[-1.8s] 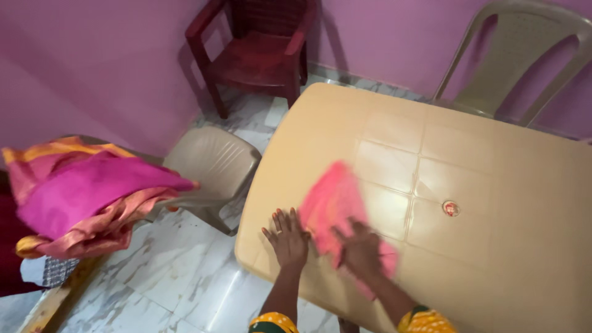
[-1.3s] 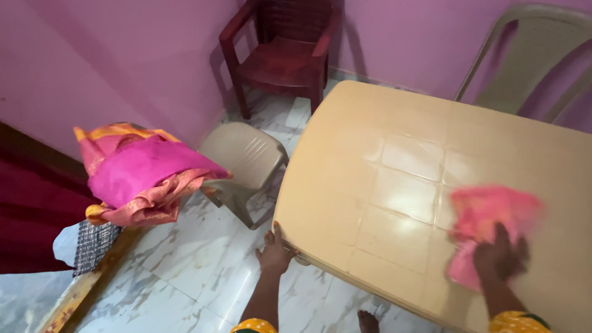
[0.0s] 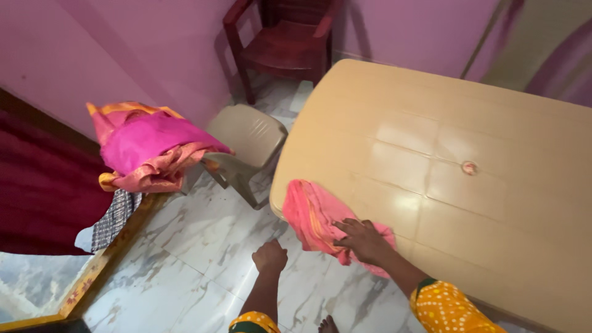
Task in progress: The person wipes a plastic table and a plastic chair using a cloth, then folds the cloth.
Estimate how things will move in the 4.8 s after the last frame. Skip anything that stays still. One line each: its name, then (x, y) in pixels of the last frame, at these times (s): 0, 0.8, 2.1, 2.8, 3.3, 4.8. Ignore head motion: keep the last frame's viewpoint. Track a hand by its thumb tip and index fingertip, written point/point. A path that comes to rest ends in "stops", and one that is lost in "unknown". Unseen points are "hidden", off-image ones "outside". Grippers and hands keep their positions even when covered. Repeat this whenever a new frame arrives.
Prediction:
pink cloth with orange stripes: (324, 220) outside (499, 237) (496, 235) (495, 236) (417, 238)
left hand: (286, 252)/(275, 248) (401, 284)/(391, 263) (355, 252)/(327, 237) (348, 251)/(332, 240) (350, 247)/(327, 233) (387, 262)/(377, 237)
right hand: (350, 248)/(337, 246) outside (492, 269)/(502, 239) (495, 271)/(502, 240) (493, 273)/(503, 242) (419, 271)/(415, 245)

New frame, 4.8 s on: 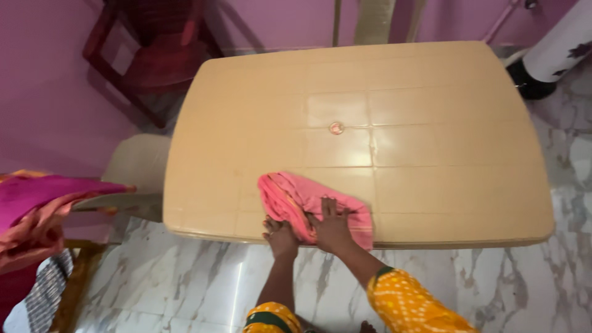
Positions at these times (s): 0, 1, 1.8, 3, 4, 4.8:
pink cloth with orange stripes: (307, 203) (558, 172) (399, 171) (453, 81) (491, 111) (466, 132)
left hand: (298, 233)/(283, 214) (309, 227)/(287, 201) (354, 173)/(355, 139) (404, 164)/(399, 116) (403, 163)/(404, 116) (418, 156)/(407, 117)
right hand: (316, 232)/(308, 210) (534, 199)/(562, 176) (396, 196)/(392, 177) (441, 103)/(442, 89) (496, 136)/(500, 117) (461, 161)/(456, 135)

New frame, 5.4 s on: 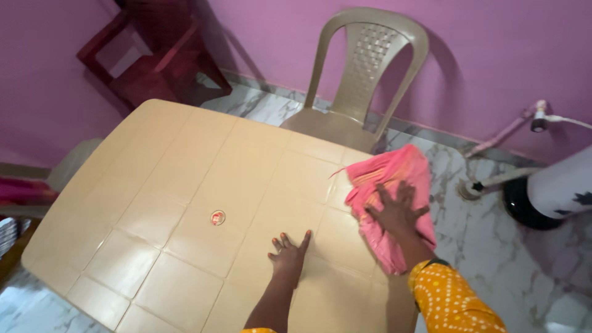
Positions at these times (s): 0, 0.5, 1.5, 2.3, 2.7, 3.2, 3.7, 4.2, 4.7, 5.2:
pink cloth with orange stripes: (390, 190) (403, 221) outside (405, 286) (374, 246) (335, 202) (308, 163) (255, 172) (278, 260) (342, 152)
left hand: (291, 285)/(307, 228) (293, 261)/(311, 225) (300, 326)/(299, 311) (414, 289)/(414, 278) (370, 261)/(350, 248) (298, 250)/(268, 235) (296, 292)/(242, 302) (311, 296)/(256, 305) (300, 295)/(256, 307) (294, 287)/(259, 301)
right hand: (365, 209)/(379, 184) (392, 222)/(421, 199) outside/(472, 328) (431, 305)/(423, 264) (406, 259)/(384, 234) (361, 220)/(343, 185) (321, 188)/(305, 170) (268, 200)/(251, 178) (320, 267)/(292, 267) (363, 173)/(345, 159)

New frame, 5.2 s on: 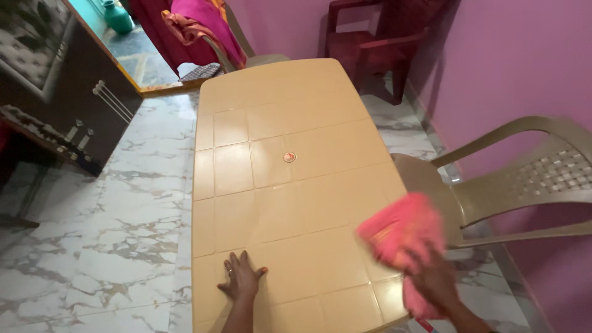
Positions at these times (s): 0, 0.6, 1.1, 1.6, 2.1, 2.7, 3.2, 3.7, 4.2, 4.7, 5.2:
pink cloth with orange stripes: (407, 240) (422, 284) outside outside outside outside outside outside outside outside outside
beige plastic chair: (481, 199) (481, 199) (481, 199) (481, 199) (481, 199) (497, 201) (496, 204) (487, 210) (516, 218) (556, 255) outside
left hand: (268, 271)/(243, 250) (270, 263)/(269, 259) (427, 273)/(430, 260) outside/(551, 332) (535, 298)/(548, 279) (546, 264)/(532, 227) (559, 271)/(537, 241) (539, 272)/(518, 254) (574, 274)/(553, 266) outside outside
right hand: (402, 274)/(403, 248) (422, 307)/(424, 276) outside outside outside outside outside outside outside outside outside

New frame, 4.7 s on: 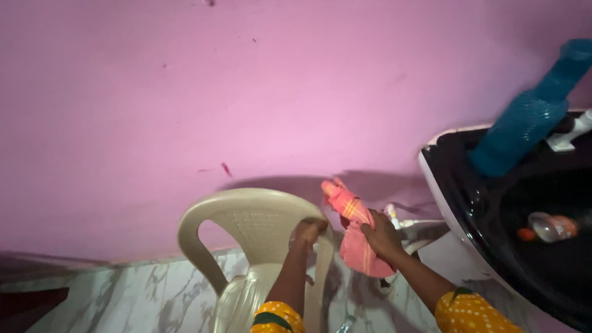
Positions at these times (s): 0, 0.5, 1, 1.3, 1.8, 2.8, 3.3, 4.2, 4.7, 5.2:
pink cloth with orange stripes: (356, 227) (331, 222) (323, 224) (325, 227) (328, 230) (312, 224) (370, 166) (317, 196) (286, 295) (233, 224)
beige plastic chair: (261, 264) (276, 260) (273, 261) (271, 262) (273, 269) (297, 311) (285, 306) (272, 319) (254, 331) outside
left hand: (326, 223)/(322, 222) (276, 209)/(268, 187) (240, 211)/(243, 185) (241, 204)/(240, 199) (242, 217)/(236, 200) (254, 298)/(235, 293) (240, 286)/(223, 289) (222, 285)/(214, 285) (211, 294)/(202, 292) (196, 306)/(195, 295)
right hand: (363, 225)/(366, 210) (333, 222)/(338, 206) (323, 230)/(327, 207) (324, 235)/(332, 214) (333, 234)/(334, 213) (325, 224)/(318, 203) (378, 178)/(395, 164) (281, 269)/(280, 254) (297, 296)/(303, 271) (228, 237)/(243, 219)

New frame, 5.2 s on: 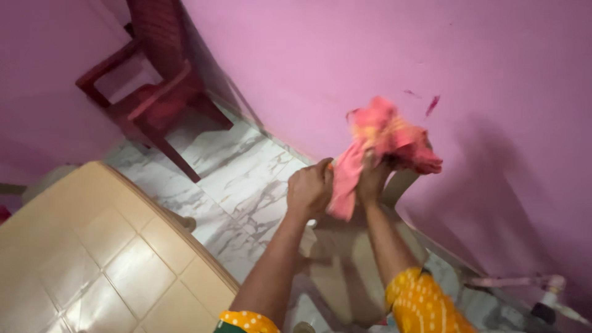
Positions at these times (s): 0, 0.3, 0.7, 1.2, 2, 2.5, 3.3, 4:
pink cloth with orange stripes: (379, 143) (385, 137) (371, 139) (387, 196) (350, 271) (347, 168) (347, 189) (372, 280)
beige plastic chair: (352, 236) (349, 221) (362, 214) (344, 196) (336, 210) (336, 229) (342, 243) (331, 227)
left hand: (330, 167)/(330, 162) (325, 164)/(324, 158) (327, 159)/(321, 160) (314, 148)/(308, 144) (309, 149)/(305, 148) (259, 207)/(276, 211) (283, 212)/(278, 208) (268, 221)/(244, 217)
right hand: (368, 150)/(391, 146) (373, 144)/(397, 130) (371, 152)/(378, 119) (391, 190)/(418, 177) (347, 283)/(346, 264) (340, 186)/(353, 176) (356, 203)/(360, 189) (381, 294)/(374, 279)

